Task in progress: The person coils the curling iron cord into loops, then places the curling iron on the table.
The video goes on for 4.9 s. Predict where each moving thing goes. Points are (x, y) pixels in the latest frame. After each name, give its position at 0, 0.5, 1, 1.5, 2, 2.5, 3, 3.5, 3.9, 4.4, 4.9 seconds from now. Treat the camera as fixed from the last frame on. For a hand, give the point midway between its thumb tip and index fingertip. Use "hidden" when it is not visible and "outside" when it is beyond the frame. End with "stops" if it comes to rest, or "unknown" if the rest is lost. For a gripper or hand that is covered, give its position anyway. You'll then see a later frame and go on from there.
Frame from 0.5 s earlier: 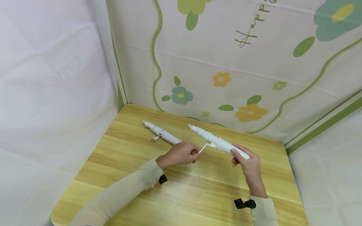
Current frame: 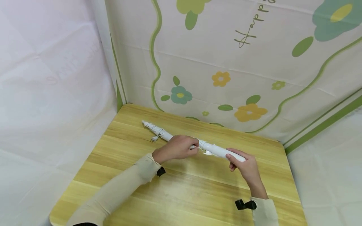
white curling iron with wrapped cord: (214, 149) (208, 164) (210, 167) (211, 158) (212, 148) (210, 146) (208, 149) (211, 150) (213, 150) stops
left hand: (198, 152) (197, 156) (200, 159) (205, 152) (202, 147) (205, 148) (204, 152) (206, 152) (208, 152) (211, 153) (211, 156)
right hand: (228, 154) (223, 165) (228, 167) (232, 161) (231, 153) (227, 155) (224, 157) (224, 159) (223, 161) stops

